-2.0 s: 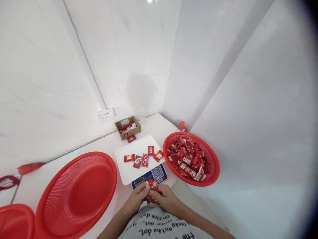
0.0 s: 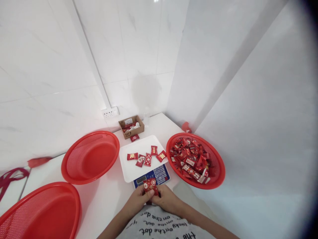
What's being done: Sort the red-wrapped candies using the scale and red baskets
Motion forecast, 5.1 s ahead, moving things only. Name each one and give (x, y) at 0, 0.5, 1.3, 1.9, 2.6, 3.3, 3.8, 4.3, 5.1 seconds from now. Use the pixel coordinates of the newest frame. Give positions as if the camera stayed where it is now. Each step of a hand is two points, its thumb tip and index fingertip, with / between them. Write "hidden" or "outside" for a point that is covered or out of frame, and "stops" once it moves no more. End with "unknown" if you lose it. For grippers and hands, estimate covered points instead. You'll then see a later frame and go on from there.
handful of red candy packets: (151, 186) (148, 185) (151, 193) (155, 188) (158, 193) (152, 191) (150, 194) (151, 189) (153, 188)
left hand: (154, 190)/(156, 191) (152, 188)/(152, 193) (153, 186)/(154, 186) (153, 183)/(158, 185) (157, 189)/(162, 190) (154, 190)/(158, 189) (152, 189)/(156, 192) (149, 188)/(155, 195) (152, 187)/(156, 186)
right hand: (149, 196)/(148, 202) (150, 199)/(145, 202) (150, 199)/(147, 199) (152, 185)/(152, 190) (157, 185)/(153, 191) (150, 194)/(148, 200) (148, 198)/(145, 203) (147, 196)/(146, 202) (152, 193)/(149, 197)

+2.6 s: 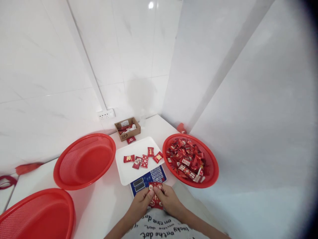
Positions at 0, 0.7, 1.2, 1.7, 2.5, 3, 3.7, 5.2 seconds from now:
handful of red candy packets: (156, 195) (149, 192) (148, 196) (148, 191) (150, 189) (150, 190) (147, 194) (145, 192)
left hand: (154, 190)/(160, 191) (151, 191)/(155, 190) (149, 190)/(153, 193) (146, 189)/(153, 196) (149, 189)/(153, 188) (151, 190)/(156, 191) (147, 186)/(151, 188) (150, 189)/(153, 186)
right hand: (154, 186)/(151, 192) (148, 195)/(145, 201) (146, 200)/(143, 205) (145, 197)/(144, 204) (149, 195)/(146, 199) (149, 195)/(150, 202) (147, 200)/(144, 205) (146, 201)/(142, 206)

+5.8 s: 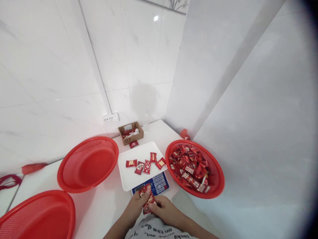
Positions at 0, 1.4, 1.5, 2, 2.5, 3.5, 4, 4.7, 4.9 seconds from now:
handful of red candy packets: (147, 197) (155, 191) (155, 193) (159, 199) (155, 197) (148, 198) (148, 198) (147, 197) (150, 199)
left hand: (150, 189)/(155, 188) (156, 193)/(161, 205) (156, 194)/(160, 207) (160, 200)/(162, 205) (156, 197)/(160, 198) (146, 192)/(152, 200) (146, 192)/(151, 199) (153, 206)/(157, 200) (155, 209)/(159, 201)
right hand: (148, 204)/(146, 213) (155, 192)/(152, 204) (156, 191)/(152, 201) (157, 193)/(156, 199) (155, 191)/(154, 197) (147, 199)/(145, 204) (148, 195)/(144, 201) (146, 198)/(145, 202) (147, 200)/(146, 204)

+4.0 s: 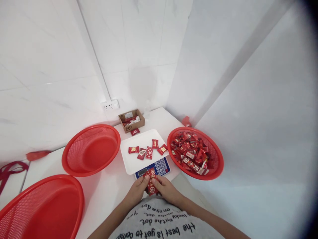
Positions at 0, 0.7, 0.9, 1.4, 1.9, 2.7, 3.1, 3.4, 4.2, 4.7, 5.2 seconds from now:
handful of red candy packets: (152, 181) (151, 180) (153, 182) (173, 175) (182, 164) (175, 156) (175, 156) (175, 157) (175, 157) (175, 157) (165, 161)
red candy with white dots: (149, 153) (149, 153) (149, 153) (149, 153) (151, 152) (129, 140) (105, 151) (108, 157) stops
red candy with gold lettering: (155, 144) (155, 144) (155, 144) (155, 144) (155, 144) (155, 144) (155, 144) (155, 144) (150, 146) (115, 149) hidden
red candy with gold emblem: (162, 149) (162, 149) (162, 149) (162, 149) (162, 149) (162, 149) (162, 149) (162, 149) (154, 148) (117, 146) hidden
left hand: (150, 176)/(154, 182) (157, 188)/(160, 183) (159, 191)/(163, 183) (142, 168)/(142, 166) (154, 153)/(149, 144) (133, 139)/(129, 136) (109, 147)/(101, 143) (137, 147)/(133, 139) (153, 150)/(154, 146) (117, 148)/(117, 146) (137, 163)/(138, 160)
right hand: (152, 179)/(147, 183) (150, 181)/(148, 185) (151, 182)/(150, 186) (172, 169)/(169, 171) (181, 158)/(181, 163) (174, 153)/(176, 159) (174, 153)/(177, 160) (174, 154)/(175, 159) (174, 154)/(175, 158) (174, 154)/(176, 160) (163, 160)/(161, 161)

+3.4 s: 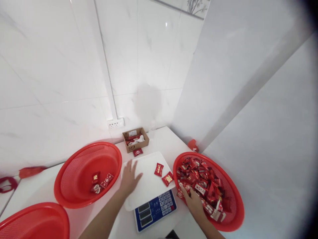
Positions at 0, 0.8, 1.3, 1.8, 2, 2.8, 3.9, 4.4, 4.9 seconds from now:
handful of red candy packets: (183, 191) (184, 191) (183, 191) (172, 197) (155, 216) (152, 227) (161, 228) stops
red candy with gold lettering: (159, 169) (154, 171) (115, 173) hidden hidden hidden hidden hidden hidden
red candy with gold emblem: (168, 179) (159, 175) (118, 170) hidden hidden hidden hidden hidden hidden
left hand: (140, 173)/(136, 162) (157, 178)/(159, 172) (118, 172)/(118, 169) (139, 197)/(140, 192) (155, 212)/(152, 213) (155, 236)/(155, 233) (157, 222)/(152, 226) (159, 221)/(158, 229) (161, 227)/(162, 232)
right hand: (182, 186)/(183, 193) (182, 186)/(183, 191) (182, 187)/(184, 194) (170, 196)/(167, 196) (152, 221)/(151, 218) unknown

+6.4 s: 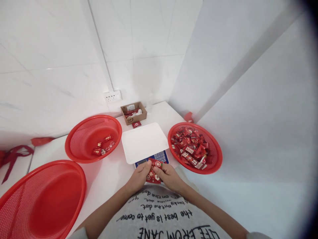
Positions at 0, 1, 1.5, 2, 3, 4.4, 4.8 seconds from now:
handful of red candy packets: (155, 171) (156, 166) (155, 169) (154, 172) (151, 160) (174, 157) (175, 157)
left hand: (152, 161)/(159, 167) (152, 162)/(156, 176) (155, 167)/(158, 173) (156, 166)/(160, 174) (154, 157)/(152, 166) (179, 159)/(175, 161) (179, 159)/(175, 162)
right hand: (153, 167)/(156, 178) (152, 172)/(150, 174) (150, 175)/(150, 178) (151, 174)/(154, 181) (164, 158)/(163, 169) (175, 157)/(170, 159) (176, 156)/(170, 160)

